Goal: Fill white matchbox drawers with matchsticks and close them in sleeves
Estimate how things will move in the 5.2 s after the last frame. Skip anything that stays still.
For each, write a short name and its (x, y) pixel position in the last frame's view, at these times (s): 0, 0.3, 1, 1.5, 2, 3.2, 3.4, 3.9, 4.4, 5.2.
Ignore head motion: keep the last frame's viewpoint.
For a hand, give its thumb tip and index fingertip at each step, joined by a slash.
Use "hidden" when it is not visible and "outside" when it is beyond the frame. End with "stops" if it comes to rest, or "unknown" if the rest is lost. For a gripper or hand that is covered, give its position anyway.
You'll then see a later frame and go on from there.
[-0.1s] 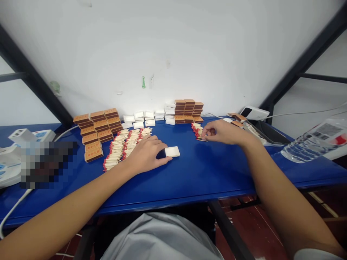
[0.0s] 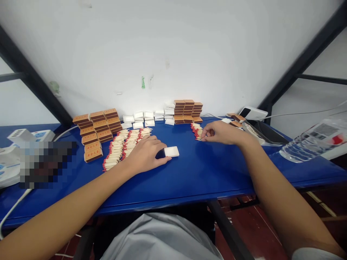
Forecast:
red-tipped matchstick: hidden (202, 140) (200, 139) (200, 139) (172, 152) hidden hidden hidden hidden hidden
red-tipped matchstick: hidden hidden hidden hidden hidden (202, 140) (202, 140) (201, 141) (187, 142) hidden
right hand: (202, 141)/(204, 140) (201, 143)/(204, 143) (195, 140)/(199, 140) (196, 140)/(200, 141) (171, 151)/(173, 153) (202, 141)/(204, 141) (202, 142)/(204, 143) (198, 143)/(203, 143) (185, 143)/(190, 144) (193, 135)/(196, 138)

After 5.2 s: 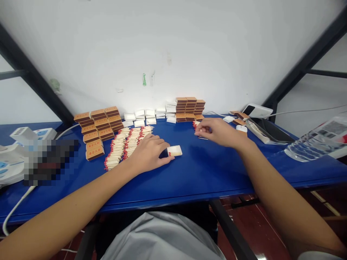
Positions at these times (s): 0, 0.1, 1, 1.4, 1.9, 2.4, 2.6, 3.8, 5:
red-tipped matchstick: (203, 138) (203, 138) (203, 138) (197, 138) (173, 151) hidden hidden hidden hidden
red-tipped matchstick: hidden hidden hidden hidden hidden (202, 135) (203, 136) (175, 149) hidden
right hand: (194, 133)/(197, 136) (201, 134)/(204, 136) (200, 139)/(205, 139) (195, 139)/(200, 140) (175, 151)/(177, 153) (205, 136)/(206, 137) (204, 137)/(204, 138) (180, 148)/(180, 151) (205, 135)/(206, 138)

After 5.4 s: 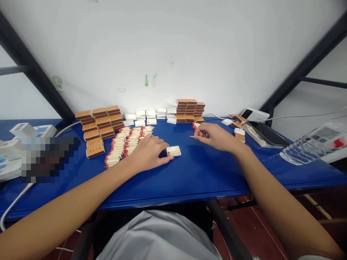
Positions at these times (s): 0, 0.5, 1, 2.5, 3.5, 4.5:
red-tipped matchstick: (194, 136) (172, 151) hidden hidden hidden hidden
red-tipped matchstick: hidden hidden hidden (203, 136) (194, 138) hidden
right hand: (194, 137)/(197, 139) (174, 152)/(175, 154) (206, 137)/(208, 138) (201, 137)/(202, 137) (191, 138)/(196, 140) (205, 136)/(205, 137)

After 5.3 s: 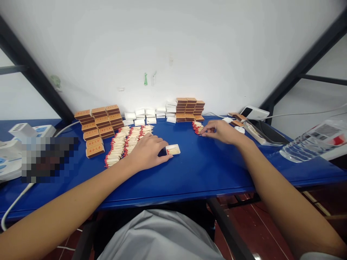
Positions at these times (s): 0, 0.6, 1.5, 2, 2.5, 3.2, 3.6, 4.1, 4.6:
red-tipped matchstick: (202, 134) (202, 134) (174, 149) hidden hidden hidden hidden hidden hidden
red-tipped matchstick: hidden hidden hidden (201, 133) (202, 134) (202, 135) (202, 135) (181, 142) (173, 150)
right hand: (200, 134)/(200, 135) (200, 135)/(203, 137) (174, 148)/(176, 149) (203, 133)/(205, 135) (203, 135)/(204, 136) (203, 134)/(204, 136) (201, 134)/(203, 137) (182, 141)/(184, 143) (175, 148)/(176, 150)

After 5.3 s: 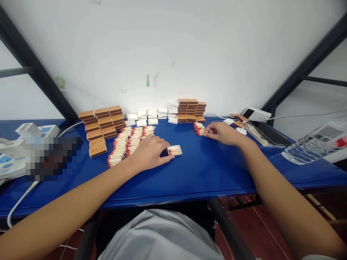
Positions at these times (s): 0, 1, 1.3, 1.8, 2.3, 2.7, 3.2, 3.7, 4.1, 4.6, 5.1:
red-tipped matchstick: (203, 134) (203, 135) (203, 135) (203, 135) (176, 146) (175, 146) hidden hidden hidden hidden hidden
red-tipped matchstick: hidden hidden hidden hidden hidden hidden (202, 134) (202, 134) (202, 134) (202, 134) (175, 147)
right hand: (204, 135)/(207, 137) (202, 135)/(203, 137) (203, 134)/(202, 136) (202, 136)/(205, 138) (178, 144)/(179, 147) (178, 144)/(178, 146) (203, 135)/(204, 136) (202, 133)/(201, 136) (201, 133)/(201, 136) (198, 134)/(204, 137) (177, 147)/(177, 149)

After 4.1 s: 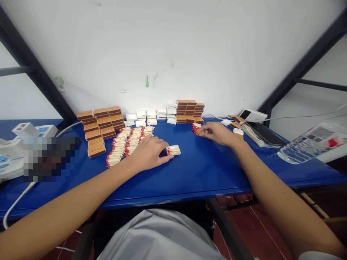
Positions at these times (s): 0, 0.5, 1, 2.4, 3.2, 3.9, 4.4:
red-tipped matchstick: (200, 134) (200, 134) (173, 147) hidden hidden hidden hidden
red-tipped matchstick: hidden hidden hidden (201, 134) (173, 146) hidden hidden
red-tipped matchstick: hidden hidden hidden hidden hidden (200, 133) (191, 135)
right hand: (199, 134)/(199, 136) (196, 134)/(202, 137) (175, 147)/(176, 150) (200, 134)/(201, 137) (176, 147)/(176, 150) (198, 134)/(200, 136) (189, 135)/(193, 138)

